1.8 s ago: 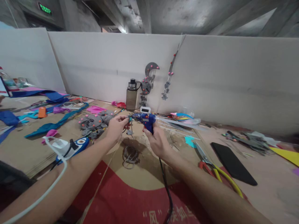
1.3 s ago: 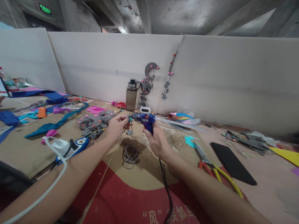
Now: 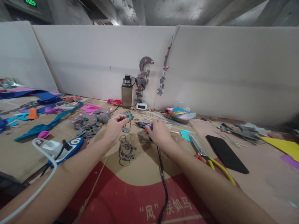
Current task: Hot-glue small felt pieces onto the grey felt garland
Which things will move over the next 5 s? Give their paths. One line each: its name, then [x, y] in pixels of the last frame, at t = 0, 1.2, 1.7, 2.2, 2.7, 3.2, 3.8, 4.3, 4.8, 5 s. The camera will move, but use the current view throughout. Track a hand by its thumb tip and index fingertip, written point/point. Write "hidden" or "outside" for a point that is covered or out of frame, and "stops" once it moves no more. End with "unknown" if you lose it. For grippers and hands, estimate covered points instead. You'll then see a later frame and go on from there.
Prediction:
grey felt garland with teal felt piece: [129, 124] [133, 127] [133, 127] [132, 127] [132, 127] [135, 127] [136, 128] [136, 129] [135, 130] [133, 128]
left hand: [131, 118]/[128, 119] [136, 121]/[133, 123] [136, 122]/[132, 118] [138, 124]/[133, 124] [137, 123]/[135, 118] [141, 124]/[136, 123] [144, 127]/[142, 126] [143, 127]/[143, 129] [141, 128]/[142, 130] [138, 127]/[139, 127]
right hand: [146, 125]/[150, 127] [135, 125]/[139, 120] [139, 123]/[140, 127] [141, 121]/[141, 129] [141, 123]/[141, 126] [142, 122]/[143, 129] [143, 120]/[143, 130] [141, 122]/[143, 131] [140, 123]/[142, 132] [140, 122]/[139, 132]

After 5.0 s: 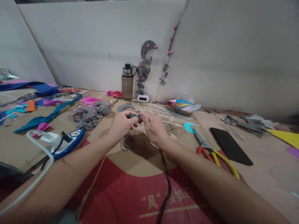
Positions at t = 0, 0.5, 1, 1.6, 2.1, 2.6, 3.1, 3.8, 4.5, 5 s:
grey felt garland with teal felt piece: [133, 120] [136, 118] [138, 122] [139, 121] [138, 122] [137, 121] [139, 121] stops
right hand: [141, 113]/[140, 124] [142, 114]/[142, 114] [141, 116]/[140, 117] [143, 115]/[142, 114] [141, 117]/[141, 117] [142, 117]/[138, 116] [143, 115]/[141, 114] [143, 114]/[143, 119] [144, 112]/[144, 121] [143, 112]/[144, 122]

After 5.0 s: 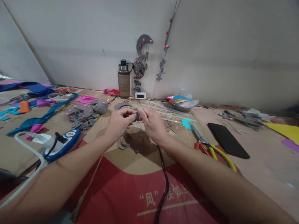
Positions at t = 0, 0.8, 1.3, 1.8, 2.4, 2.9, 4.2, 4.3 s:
grey felt garland with teal felt piece: [137, 118] [135, 118] [135, 118] [136, 119] [133, 120] [133, 118] [119, 122] [119, 121]
left hand: [138, 114]/[138, 116] [136, 112]/[135, 113] [136, 112]/[135, 114] [138, 114]/[137, 113] [135, 112]/[134, 115] [134, 110]/[132, 113] [115, 103]/[112, 105] [115, 103]/[111, 105]

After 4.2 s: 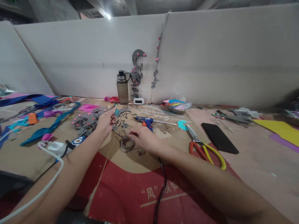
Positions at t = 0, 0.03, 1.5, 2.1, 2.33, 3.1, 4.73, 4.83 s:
blue hot glue gun: [146, 121] [146, 121] [142, 109] [140, 113] [139, 114] [139, 115] [140, 113] [143, 112]
grey felt garland with teal felt piece: [121, 128] [121, 127] [122, 119] stops
left hand: [116, 111]/[113, 112] [116, 111]/[113, 112] [119, 110]/[117, 113] [121, 111]/[120, 114] [122, 111]/[121, 114] [122, 111]/[120, 114] [120, 111]/[118, 113] [119, 111]/[117, 113]
right hand: [129, 135]/[129, 138] [129, 137]/[129, 140] [139, 120]/[138, 117] [138, 122]/[136, 122] [137, 123]/[135, 121] [137, 123]/[136, 118] [139, 122]/[137, 122] [141, 120]/[139, 121]

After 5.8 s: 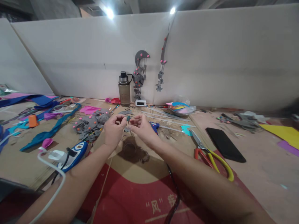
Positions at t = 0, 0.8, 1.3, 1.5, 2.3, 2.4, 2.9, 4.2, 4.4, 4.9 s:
grey felt garland with teal felt piece: [128, 124] [129, 125] [130, 126] [130, 126] [132, 128] stops
left hand: [127, 118]/[126, 118] [129, 117]/[128, 120] [131, 118]/[131, 120] [131, 119]/[131, 121] [134, 121]/[133, 121] [134, 121]/[133, 122] [134, 121]/[133, 123] [135, 123]/[134, 120] [135, 123]/[134, 122] [135, 125]/[133, 126]
right hand: [129, 125]/[136, 119] [132, 119]/[133, 121] [134, 119]/[134, 118] [134, 119]/[134, 121] [135, 121]/[136, 123] [135, 122]/[136, 124] [135, 123]/[136, 124] [137, 122]/[136, 123] [136, 123]/[136, 124] [135, 125]/[134, 125]

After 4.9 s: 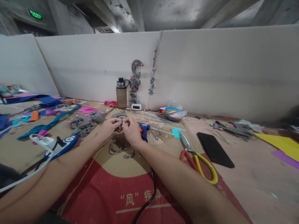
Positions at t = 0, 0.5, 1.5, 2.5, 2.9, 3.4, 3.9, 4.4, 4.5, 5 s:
grey felt garland with teal felt piece: [121, 127] [121, 128] [122, 128] [124, 127] [127, 126] [126, 127] [126, 127] [127, 128] stops
left hand: [124, 122]/[122, 124] [123, 124]/[123, 125] [123, 124]/[123, 125] [125, 122]/[125, 124] [129, 120]/[128, 122] [127, 123]/[126, 124] [126, 123]/[125, 124] [127, 124]/[127, 125] stops
right hand: [124, 123]/[124, 123] [124, 125]/[124, 125] [124, 125]/[124, 126] [126, 122]/[127, 123] [130, 121]/[130, 122] [129, 125]/[128, 125] [128, 125]/[127, 125] [129, 126]/[128, 127] stops

